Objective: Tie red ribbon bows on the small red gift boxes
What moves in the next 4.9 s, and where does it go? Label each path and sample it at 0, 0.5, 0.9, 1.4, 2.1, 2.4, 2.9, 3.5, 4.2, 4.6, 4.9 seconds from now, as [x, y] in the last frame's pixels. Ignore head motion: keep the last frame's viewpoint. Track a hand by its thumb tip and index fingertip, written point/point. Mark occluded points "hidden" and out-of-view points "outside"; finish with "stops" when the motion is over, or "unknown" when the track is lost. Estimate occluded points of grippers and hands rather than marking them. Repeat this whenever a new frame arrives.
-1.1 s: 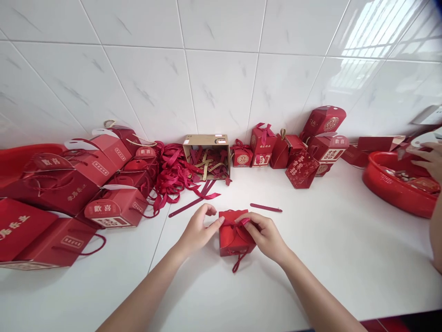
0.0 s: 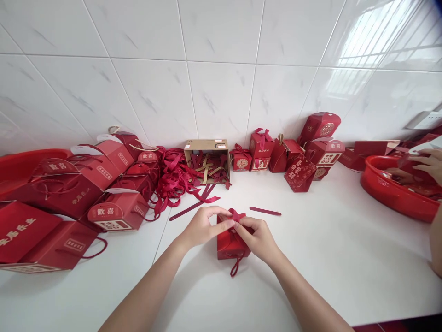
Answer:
red satin ribbon: [235, 218] [233, 218] [232, 220] [233, 224] [234, 234] [234, 233] [232, 238] stops
left hand: [232, 218]/[232, 218] [231, 229]/[231, 227] [228, 225]/[230, 228] [227, 216]/[228, 215] [230, 228]/[229, 231] [228, 228]/[226, 232] [227, 233]/[224, 233] [225, 229]/[221, 231] [221, 229]/[224, 226] [221, 229]/[224, 229] [222, 233]/[223, 232]
right hand: [234, 223]/[234, 236] [236, 222]/[238, 223] [237, 229]/[230, 227] [237, 226]/[231, 233] [251, 227]/[247, 219] [248, 229]/[249, 226] [253, 253]/[260, 256] [241, 232]/[226, 237] [238, 244]/[222, 248] stops

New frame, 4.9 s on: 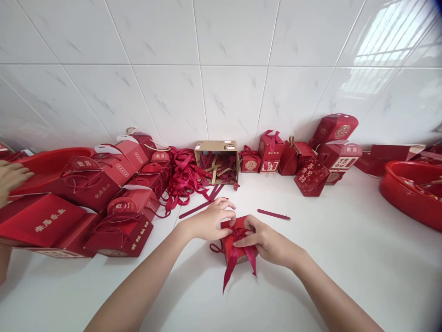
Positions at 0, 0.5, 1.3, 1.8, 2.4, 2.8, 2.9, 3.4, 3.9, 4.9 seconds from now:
left hand: [231, 233]/[231, 232] [232, 239]/[229, 236] [240, 228]/[231, 230] [240, 234]/[222, 233] [241, 237]/[226, 238] [241, 237]/[221, 234] [241, 238]/[222, 234] [242, 238]/[234, 239] [244, 237]/[227, 238] [244, 237]/[227, 237]
right hand: [244, 244]/[231, 251] [244, 246]/[231, 250] [252, 234]/[247, 240] [250, 223]/[258, 228] [253, 233]/[249, 230] [251, 230]/[247, 225] [251, 230]/[244, 218] [253, 233]/[243, 224] [251, 230]/[244, 229] [255, 226]/[250, 227]

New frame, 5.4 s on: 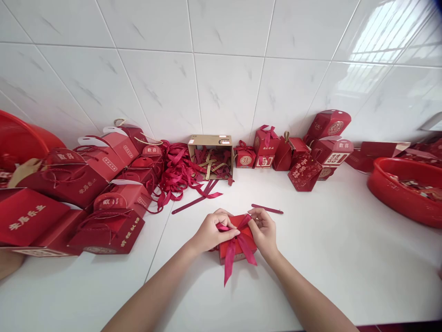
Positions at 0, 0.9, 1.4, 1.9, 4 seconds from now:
small red gift box: [236, 239] [237, 240] [236, 239] [235, 241] [245, 143]
red satin ribbon: [238, 233] [239, 233] [237, 230] [233, 232] [244, 130]
left hand: [238, 233]/[219, 230] [239, 234]/[219, 229] [232, 225]/[221, 229] [231, 203]/[223, 224] [208, 197]/[212, 196]
right hand: [249, 218]/[248, 216] [248, 213]/[253, 220] [246, 225]/[246, 220] [240, 227]/[237, 227] [251, 126]/[256, 123]

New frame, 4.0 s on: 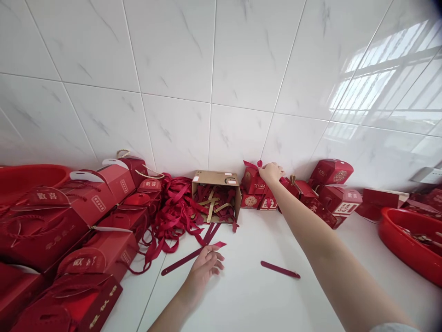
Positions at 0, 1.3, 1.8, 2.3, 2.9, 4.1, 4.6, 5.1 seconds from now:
red gift box with cord handles: [76, 304] [76, 304] [106, 327] outside [267, 329] outside outside outside
red satin ribbon: [206, 245] [206, 245] [206, 245] [206, 245] [206, 245] [278, 269] [328, 287] outside
left hand: [217, 254]/[220, 250] [85, 323]/[34, 315] unknown
right hand: [262, 167]/[266, 164] [291, 287]/[286, 273] [306, 285]/[294, 269] [299, 292]/[292, 276] [298, 331]/[280, 298] [283, 276]/[279, 277] outside outside

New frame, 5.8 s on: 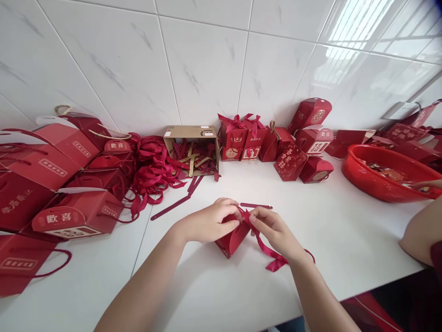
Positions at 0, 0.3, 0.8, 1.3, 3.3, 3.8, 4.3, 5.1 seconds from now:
red gift box with cord handles: [233, 234] [232, 233] [227, 228] [237, 185] [224, 197] [222, 199] [233, 178] [262, 157]
red satin ribbon: [266, 247] [265, 247] [265, 220] stops
bunch of red candy packets: hidden hidden hidden hidden hidden hidden [221, 216] [217, 204]
left hand: [239, 222]/[242, 226] [235, 223]/[239, 223] [214, 209]/[213, 218] [209, 183]/[212, 185] unknown
right hand: [251, 215]/[250, 227] [253, 214]/[253, 225] [261, 185]/[267, 176] [261, 194]/[238, 192] [224, 203]/[226, 176] [219, 209]/[218, 182] [255, 183]/[256, 165] [290, 153]/[267, 151]

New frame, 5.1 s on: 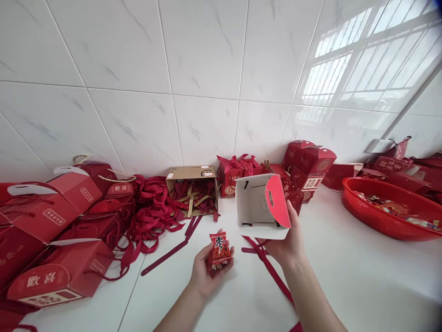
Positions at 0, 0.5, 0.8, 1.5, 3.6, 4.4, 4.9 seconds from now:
red gift box with cord handles: [261, 201] [226, 222] [220, 230] [216, 241] hidden [217, 253] [274, 224]
bunch of red candy packets: [220, 251] [172, 227] [192, 250] [198, 246] hidden hidden hidden
left hand: [217, 242]/[221, 234] [178, 225]/[175, 203] [187, 260]/[205, 236] [204, 252]/[203, 225] [193, 258]/[196, 248] [180, 260]/[180, 244] [154, 234]/[157, 233]
right hand: [287, 199]/[266, 195] [251, 211]/[244, 215] [243, 216]/[235, 219] [230, 230]/[217, 235] unknown

